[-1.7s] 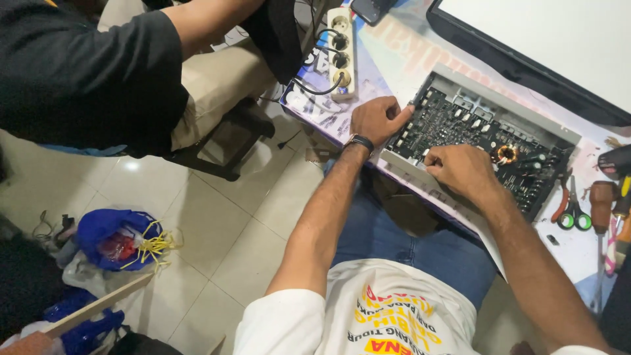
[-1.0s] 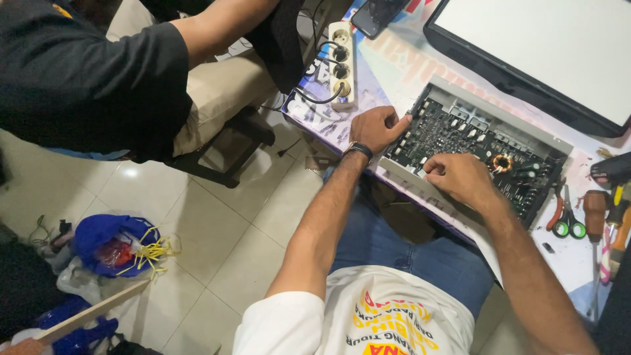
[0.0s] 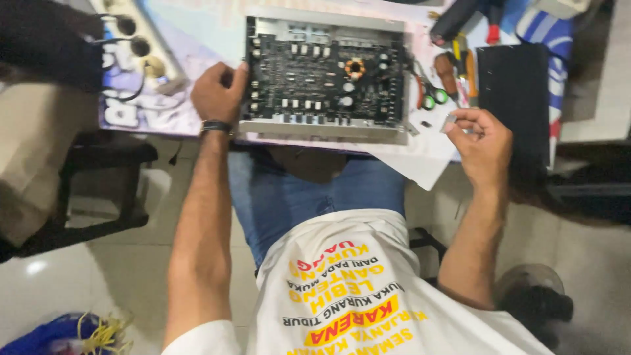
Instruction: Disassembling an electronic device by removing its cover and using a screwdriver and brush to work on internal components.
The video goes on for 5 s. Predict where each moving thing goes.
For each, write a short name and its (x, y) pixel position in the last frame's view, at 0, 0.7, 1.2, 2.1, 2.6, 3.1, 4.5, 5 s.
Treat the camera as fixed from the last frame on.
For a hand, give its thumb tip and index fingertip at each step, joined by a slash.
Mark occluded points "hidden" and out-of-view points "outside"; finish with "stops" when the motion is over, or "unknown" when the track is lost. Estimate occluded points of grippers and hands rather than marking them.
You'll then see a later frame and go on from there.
small metal clamp plate: (450, 123) (438, 132) (434, 132) (434, 132) (434, 132) (434, 132) hidden hidden
screwdriver with clear and red handle: (459, 205) (472, 177) (481, 158) (490, 119) (477, 118) (505, 109) (442, 146) (430, 142)
pink and white toothbrush: (461, 87) (461, 87) (461, 87) (461, 87) (461, 87) (461, 87) (428, 150) (408, 120)
right hand: (448, 126)/(453, 114) (436, 133)/(440, 126) (507, 117)/(499, 105) (523, 93)/(534, 81) (477, 99)/(460, 98) (498, 87)/(481, 100) (428, 143)/(430, 159) (422, 133)/(418, 142)

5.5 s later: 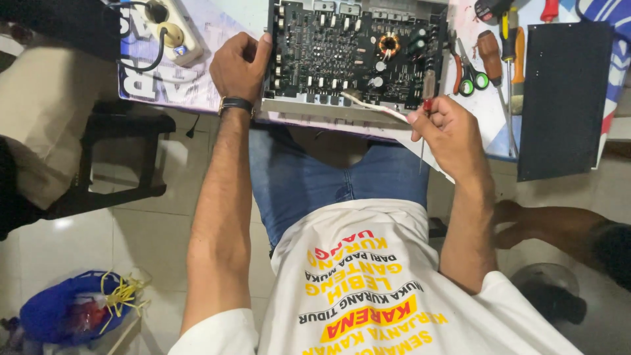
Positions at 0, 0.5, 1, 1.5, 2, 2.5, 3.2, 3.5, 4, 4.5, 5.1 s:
screwdriver with clear and red handle: (426, 116) (427, 99) (406, 92) (420, 91) (417, 86) (430, 82) (472, 77) (470, 82) (474, 86) (471, 86) (462, 92)
pink and white toothbrush: (386, 110) (379, 97) (360, 93) (369, 87) (366, 79) (384, 67) (429, 52) (429, 59) (434, 60) (432, 58) (416, 74)
right hand: (410, 114)/(415, 120) (410, 97)/(415, 104) (387, 90)/(397, 102) (395, 91)/(406, 96) (391, 84)/(399, 90) (408, 78)/(414, 84) (450, 68)/(458, 73) (451, 74)/(457, 80) (454, 77)/(460, 81) (449, 77)/(455, 80) (435, 86)/(442, 94)

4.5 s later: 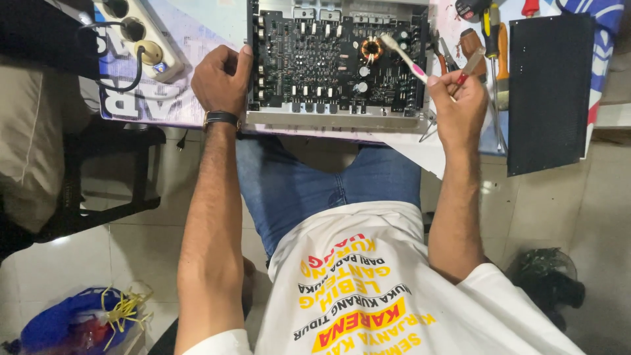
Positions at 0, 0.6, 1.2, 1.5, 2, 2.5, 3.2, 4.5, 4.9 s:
screwdriver with clear and red handle: (455, 89) (445, 95) (456, 93) (446, 99) (437, 98) (436, 102) (431, 114) (403, 119) (399, 111)
pink and white toothbrush: (412, 65) (398, 82) (413, 71) (402, 83) (394, 81) (391, 91) (388, 103) (353, 119) (352, 101)
right hand: (432, 80)/(438, 83) (419, 90)/(426, 98) (431, 83)/(439, 87) (421, 93)/(428, 100) (412, 92)/(419, 97) (410, 100)/(418, 104) (407, 113)/(413, 118) (378, 124)/(381, 125) (376, 113)/(378, 114)

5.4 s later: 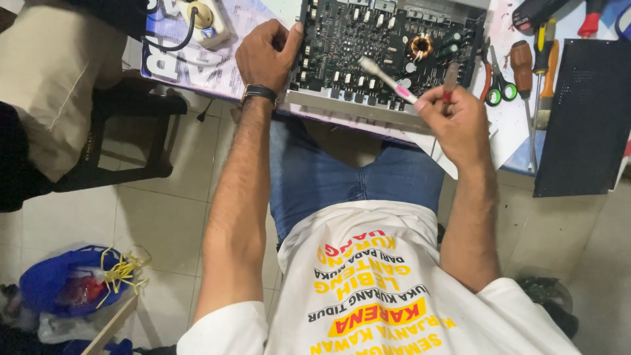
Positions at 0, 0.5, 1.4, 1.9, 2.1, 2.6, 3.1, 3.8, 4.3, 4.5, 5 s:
screwdriver with clear and red handle: (445, 106) (446, 103) (395, 111) (459, 119) (546, 114) (558, 123) (586, 133) (522, 119) (526, 113) stops
pink and white toothbrush: (396, 87) (403, 82) (352, 103) (411, 90) (529, 59) (547, 76) (544, 75) (544, 75) hidden hidden hidden
left hand: (297, 24)/(284, 46) (296, 24)/(284, 46) (297, 24)/(288, 44) (301, 25)/(285, 48) (300, 25)/(286, 40) (297, 23)/(285, 41) (298, 22)/(287, 46) (299, 18)/(282, 46) (296, 7)/(287, 40) stops
right hand: (418, 106)/(419, 105) (420, 100)/(422, 99) (375, 111)/(380, 115) (438, 110)/(437, 112) (535, 96)/(533, 95) (555, 110)/(548, 112) (584, 121)/(579, 127) (514, 108)/(510, 121) (525, 99)/(523, 107) (525, 95)/(523, 103) (521, 97)/(517, 109)

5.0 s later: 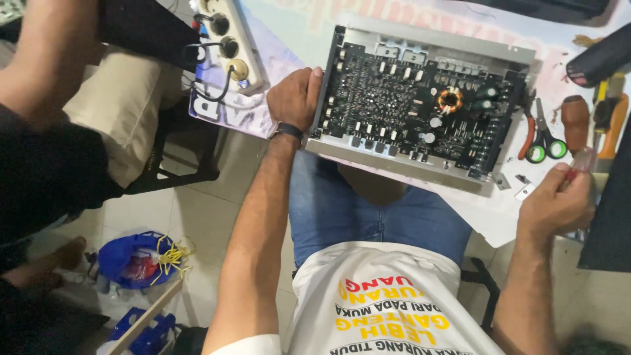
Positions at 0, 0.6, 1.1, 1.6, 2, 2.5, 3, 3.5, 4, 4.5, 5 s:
left hand: (316, 70)/(311, 93) (316, 69)/(310, 93) (311, 70)/(311, 92) (306, 86)/(317, 88) (336, 121)/(317, 90) (328, 125)/(323, 101) (330, 125)/(320, 98) (333, 121)/(320, 99) (332, 121)/(320, 99) (326, 124)/(320, 106) (327, 123)/(321, 106)

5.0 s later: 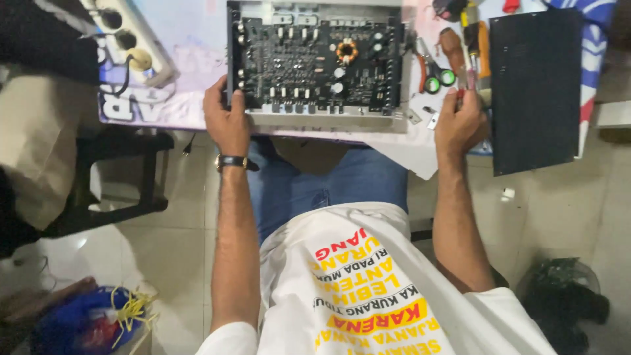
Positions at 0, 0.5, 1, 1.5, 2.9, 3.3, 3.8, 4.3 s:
open amplifier with circuit board: (315, 64) (315, 64) (315, 64) (315, 64) (315, 64) (315, 64) (315, 64) (316, 50)
screwdriver with clear and red handle: (459, 101) (459, 97) (459, 97) (460, 99) (459, 98) (407, 72) (399, 60) (400, 44)
left hand: (239, 94)/(229, 78) (238, 92)/(228, 76) (236, 92)/(226, 76) (237, 95)/(228, 79) (238, 95)/(227, 77) (242, 93)/(230, 73) (238, 79)/(230, 72) (232, 54)/(230, 52)
right hand: (454, 89)/(458, 100) (453, 87)/(456, 101) (452, 86)/(455, 100) (453, 88)/(456, 101) (450, 89)/(454, 103) (390, 73)/(403, 82) (386, 69)/(397, 63) (390, 55)/(397, 55)

